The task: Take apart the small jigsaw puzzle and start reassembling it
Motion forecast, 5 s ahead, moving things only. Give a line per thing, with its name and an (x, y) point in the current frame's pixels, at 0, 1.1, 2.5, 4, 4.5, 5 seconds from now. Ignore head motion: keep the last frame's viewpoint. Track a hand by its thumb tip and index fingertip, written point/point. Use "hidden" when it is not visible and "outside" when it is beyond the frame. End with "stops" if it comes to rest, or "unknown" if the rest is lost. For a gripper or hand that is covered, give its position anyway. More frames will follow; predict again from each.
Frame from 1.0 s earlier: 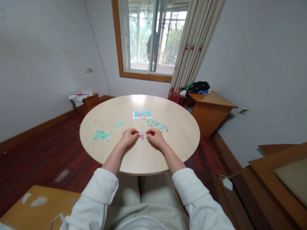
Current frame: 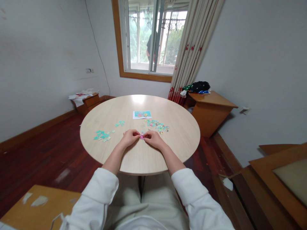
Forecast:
small pink and green puzzle piece: hidden (157, 126) (147, 134) stops
left hand: (141, 136)/(140, 137) (136, 130)/(134, 135) (134, 130)/(132, 134) (134, 130)/(132, 135) (134, 130)/(132, 134) (138, 133)/(136, 136)
right hand: (144, 139)/(142, 138) (159, 127)/(157, 127) (150, 135)/(145, 135) (147, 136)/(146, 136) (148, 136)/(147, 136) (152, 130)/(151, 133)

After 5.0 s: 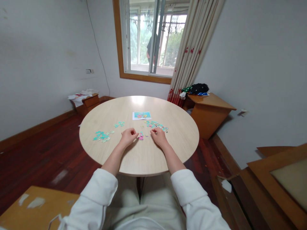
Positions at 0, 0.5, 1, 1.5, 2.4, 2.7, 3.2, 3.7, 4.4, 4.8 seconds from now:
left hand: (138, 133)/(135, 136) (142, 138)/(139, 139) (142, 138)/(142, 137) (142, 139)/(143, 138) (138, 136)/(140, 135) (130, 135)/(135, 134) (132, 134)/(137, 132) (134, 125)/(136, 120) (133, 133)/(138, 134) (136, 135)/(139, 138)
right hand: (151, 131)/(151, 133) (164, 129)/(160, 126) stops

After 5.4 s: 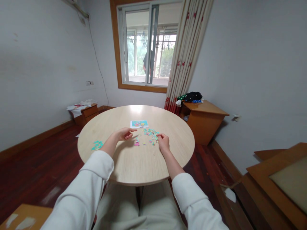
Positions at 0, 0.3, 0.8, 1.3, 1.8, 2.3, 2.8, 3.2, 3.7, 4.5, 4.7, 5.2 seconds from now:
small pale puzzle piece: (140, 135) (140, 135) (140, 135) (140, 135) (140, 135) (139, 134) (139, 133) (138, 137) (138, 142) (137, 146) stops
left hand: (137, 130)/(136, 135) (138, 132)/(135, 135) (136, 137)/(137, 138) (138, 135)/(133, 138) (137, 135)/(138, 133) (139, 137)/(140, 135) (139, 136)/(139, 134) (139, 137)/(137, 138) (139, 141)/(138, 142) (137, 144)/(139, 143) (138, 144)/(139, 143) (134, 141)/(137, 140)
right hand: (159, 137)/(156, 136) (159, 137)/(156, 137) (159, 137)/(156, 136) (159, 137)/(155, 136) (158, 137)/(155, 136) (159, 137)/(155, 136) (158, 136)/(155, 136) (148, 138)/(145, 138) (140, 142)/(140, 145) (139, 145)/(142, 147) (140, 145)/(141, 147) (153, 135)/(153, 139)

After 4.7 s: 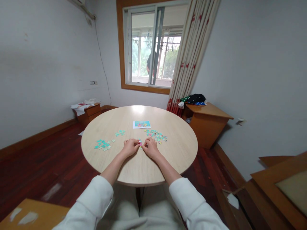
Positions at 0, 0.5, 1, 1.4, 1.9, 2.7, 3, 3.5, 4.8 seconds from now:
left hand: (140, 145)/(141, 144) (137, 141)/(139, 141) (138, 146)/(142, 147) (136, 144)/(141, 146) (138, 146)/(142, 148) (130, 142)/(132, 143) stops
right hand: (142, 145)/(144, 148) (155, 137)/(156, 140) (156, 137)/(156, 141) (156, 137)/(156, 141) (156, 137)/(156, 141) (156, 140)/(154, 140) (154, 141)/(151, 141) (150, 141)/(149, 143) (148, 144)/(149, 144)

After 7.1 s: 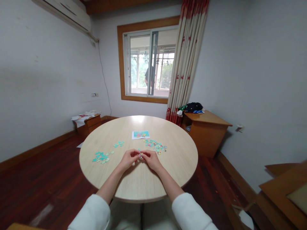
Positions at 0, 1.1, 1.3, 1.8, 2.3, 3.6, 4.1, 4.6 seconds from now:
left hand: (143, 156)/(141, 155) (138, 157)/(138, 158) stops

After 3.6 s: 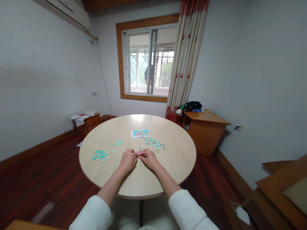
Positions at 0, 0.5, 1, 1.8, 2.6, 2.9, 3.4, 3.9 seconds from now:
left hand: (137, 157)/(138, 157) (137, 158)/(142, 156) (137, 157)/(141, 159) (135, 156)/(139, 152) (130, 156)/(131, 149) stops
right hand: (140, 157)/(137, 155) (142, 156)/(138, 155) (143, 154)/(139, 153) (143, 154)/(139, 153) (153, 151)/(151, 150) (150, 153)/(150, 152) stops

